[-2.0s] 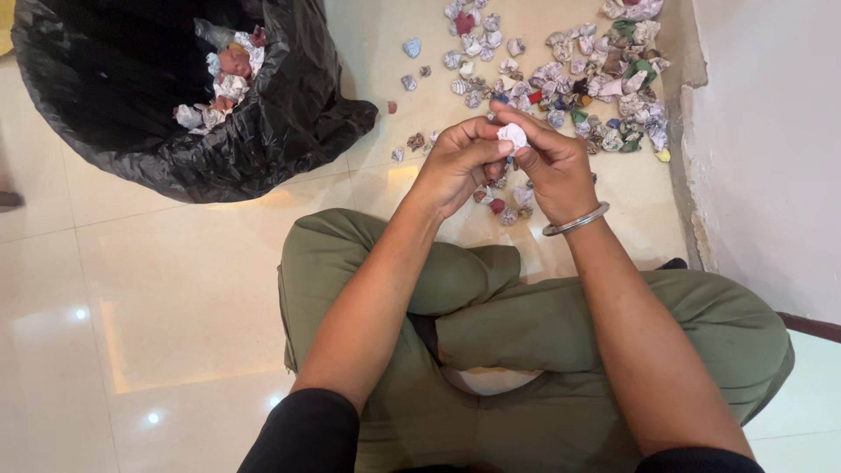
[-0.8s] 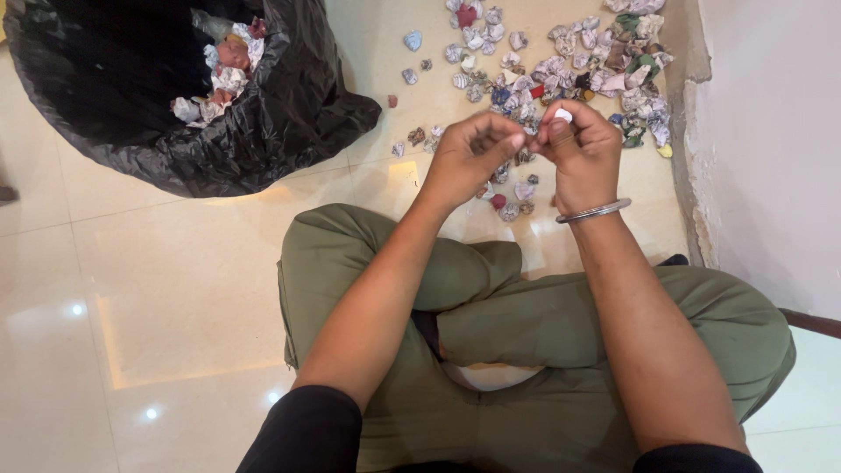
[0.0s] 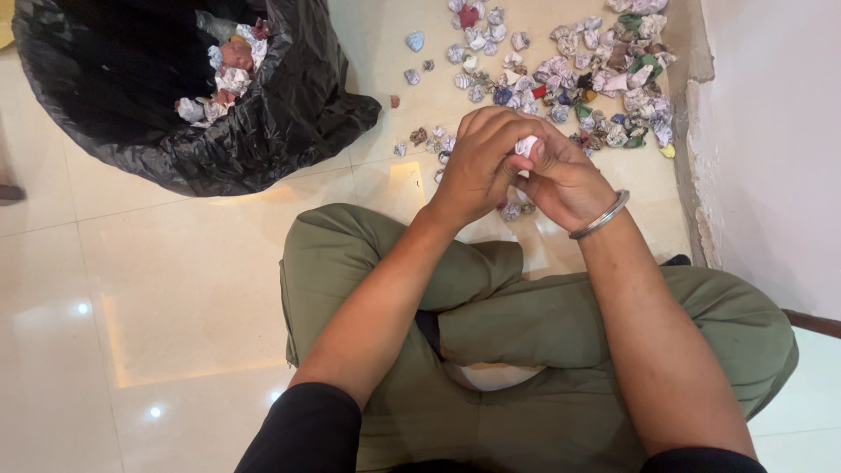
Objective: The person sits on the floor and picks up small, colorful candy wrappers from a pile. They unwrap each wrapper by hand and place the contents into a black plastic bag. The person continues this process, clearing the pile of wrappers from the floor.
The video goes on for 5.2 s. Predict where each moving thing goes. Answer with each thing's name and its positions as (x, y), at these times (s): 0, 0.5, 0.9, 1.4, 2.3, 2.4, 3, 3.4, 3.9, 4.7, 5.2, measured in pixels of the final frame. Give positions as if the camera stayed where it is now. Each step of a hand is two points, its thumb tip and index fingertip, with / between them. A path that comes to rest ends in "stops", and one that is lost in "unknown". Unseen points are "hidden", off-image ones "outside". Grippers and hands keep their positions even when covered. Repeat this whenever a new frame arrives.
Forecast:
white crumpled paper ball: (526, 146) (519, 137) (514, 131) (519, 137) hidden hidden hidden hidden hidden hidden hidden
reddish-brown crumpled paper ball: hidden hidden hidden hidden hidden (482, 136) (482, 136) (482, 136) (482, 136) (514, 114) (536, 109)
left hand: (533, 156)/(538, 128) (529, 147)/(541, 155) (500, 123)/(517, 145) (513, 131)/(516, 158) (472, 116)/(469, 136) (459, 110)/(443, 134) (474, 128)/(461, 126) (474, 141)/(455, 145) (447, 151)/(454, 135) (511, 124)/(503, 110) (523, 119)/(534, 104)
right hand: (541, 144)/(513, 119) (542, 147)/(498, 126) (521, 141)/(504, 106) (518, 146)/(505, 110) (575, 113)/(560, 133) (548, 112)/(537, 134) (281, 79)/outside (576, 140)/(583, 112) (562, 118)/(560, 108) (533, 127)/(536, 118) (546, 111)/(539, 99)

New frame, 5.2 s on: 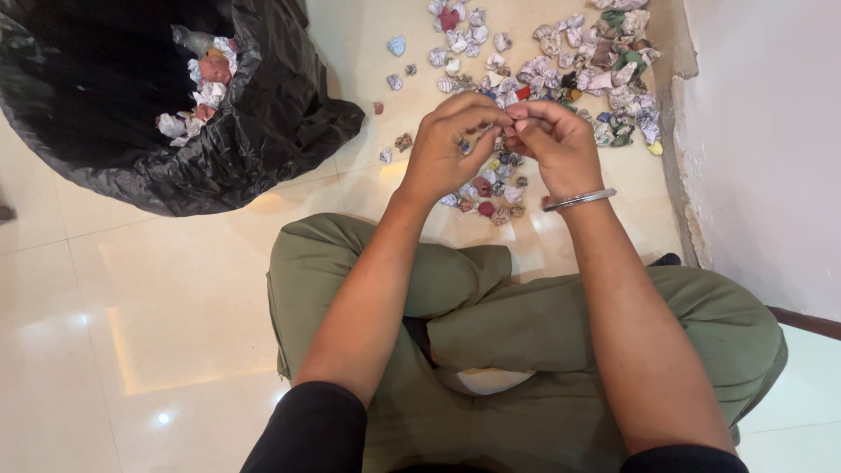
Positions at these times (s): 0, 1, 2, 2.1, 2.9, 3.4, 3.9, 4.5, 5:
reddish-brown crumpled paper ball: (510, 122) (500, 123) (496, 124) (498, 121) (504, 132) (509, 139) (513, 138) (500, 133) (490, 129)
left hand: (496, 134)/(504, 119) (496, 127)/(497, 121) (484, 120)/(493, 111) (484, 121)/(483, 108) (511, 150)/(502, 118) (514, 149)/(522, 122) (519, 148)/(534, 114) (496, 129)/(512, 132) (487, 122)/(462, 56)
right hand: (522, 123)/(515, 112) (506, 137)/(504, 116) (499, 134)/(507, 98) (493, 136)/(489, 100) (538, 113)/(529, 121) (525, 136)/(506, 138) (526, 136)/(505, 127) (505, 135)/(503, 111) (482, 148)/(484, 99)

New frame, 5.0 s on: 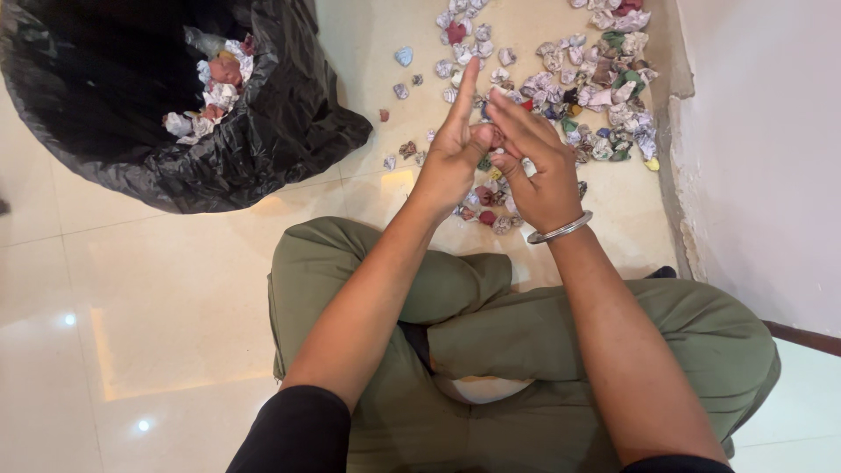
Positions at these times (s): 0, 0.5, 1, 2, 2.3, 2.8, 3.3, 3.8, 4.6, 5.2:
reddish-brown crumpled paper ball: (494, 135) (495, 149) (499, 147) (133, 62) hidden hidden hidden hidden hidden hidden
dark red crumpled paper ball: (484, 194) (484, 194) (484, 194) (484, 194) (484, 194) (484, 194) (484, 194) (495, 168) (508, 145) (507, 140)
left hand: (491, 129)/(468, 65) (495, 141)/(486, 90) (498, 145)/(464, 93) (443, 142)/(428, 115) (455, 153)/(438, 131) (427, 184)/(421, 169) (471, 189)/(472, 169) (486, 173)/(486, 165) (505, 147)/(513, 122) (501, 139)/(506, 131)
right hand: (486, 154)/(490, 107) (483, 165)/(490, 123) (489, 155)/(495, 133) (214, 48)/(186, 2) (446, 139)/(440, 126) (597, 116)/(588, 115) (534, 131)/(531, 132) (513, 157)/(509, 144) (515, 146)/(519, 131) (506, 150)/(515, 136)

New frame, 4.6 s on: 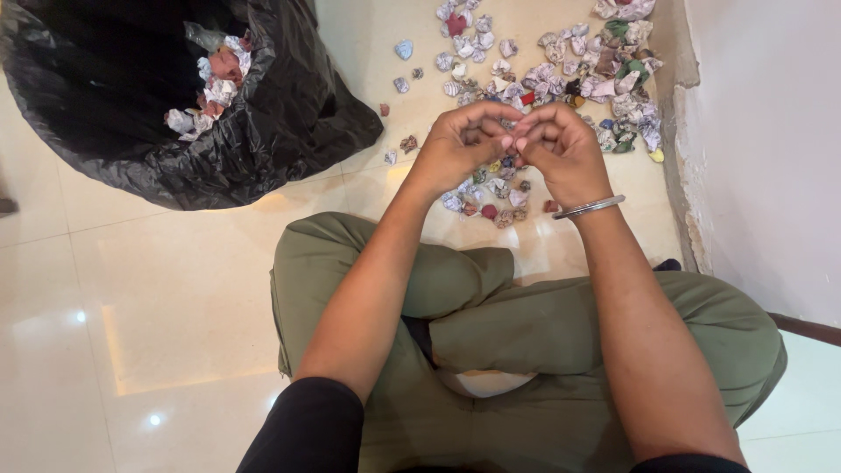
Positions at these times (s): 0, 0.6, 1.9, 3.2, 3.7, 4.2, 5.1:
left hand: (510, 143)/(519, 117) (507, 135)/(511, 126) (496, 133)/(478, 110) (442, 164)/(425, 138) (444, 169)/(440, 148) (480, 178)/(492, 169) (502, 144)/(493, 117)
right hand: (521, 141)/(525, 126) (512, 145)/(520, 131) (511, 141)/(509, 124) (432, 130)/(428, 132) (397, 87)/(391, 58) (547, 157)/(542, 152) (511, 156)/(508, 133)

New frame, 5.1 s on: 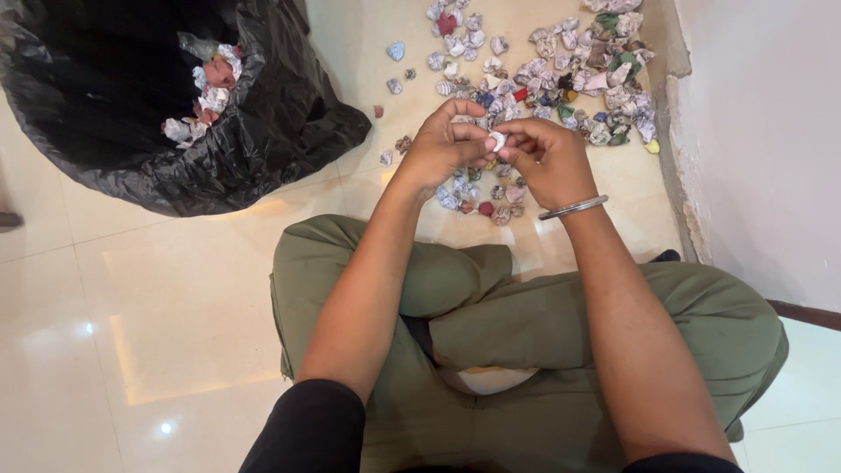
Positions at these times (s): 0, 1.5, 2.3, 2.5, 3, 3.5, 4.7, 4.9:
small white crumpled paper ball: (495, 141) (513, 142) (498, 151) (501, 158) (428, 115) hidden hidden hidden
white printed crumpled paper ball: hidden hidden hidden hidden hidden hidden (469, 153) (494, 137)
left hand: (490, 142)/(481, 115) (516, 169)/(524, 116) (489, 155)/(506, 138) (486, 164)/(486, 125) (445, 172)/(432, 136) (445, 161)/(440, 127) (464, 161)/(459, 147) (490, 143)/(487, 131)
right hand: (500, 153)/(496, 130) (530, 129)/(507, 140) (513, 146)/(491, 145) (495, 162)/(484, 153) (428, 114)/(424, 110) (344, 102)/(333, 37) (526, 132)/(521, 127) (519, 143)/(513, 133)

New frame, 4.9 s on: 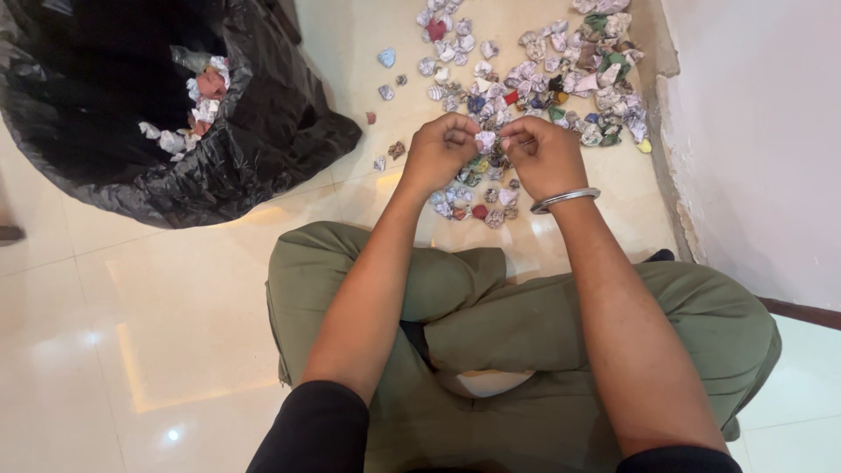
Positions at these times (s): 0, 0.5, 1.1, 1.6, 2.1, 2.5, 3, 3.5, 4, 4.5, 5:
white printed crumpled paper ball: (485, 139) (491, 131) (496, 138) (490, 129) (502, 135) (549, 115) (504, 124) (481, 129) (475, 140) (480, 140) (485, 141)
left hand: (481, 145)/(477, 133) (487, 133)/(489, 124) (488, 141)/(490, 132) (482, 127)/(480, 124) (490, 139)/(476, 123) (514, 151)/(505, 127) (479, 114)/(504, 125) (490, 129)/(511, 137) (493, 141)/(497, 166) (485, 154)/(487, 182) (440, 136)/(415, 138)
right hand: (508, 144)/(503, 135) (502, 140)/(501, 125) (499, 145)/(501, 133) (495, 139)/(492, 114) (497, 134)/(490, 124) (542, 110)/(531, 119) (505, 126)/(504, 113) (491, 134)/(506, 118) (483, 156)/(473, 123) (474, 166)/(465, 155) (487, 136)/(474, 133)

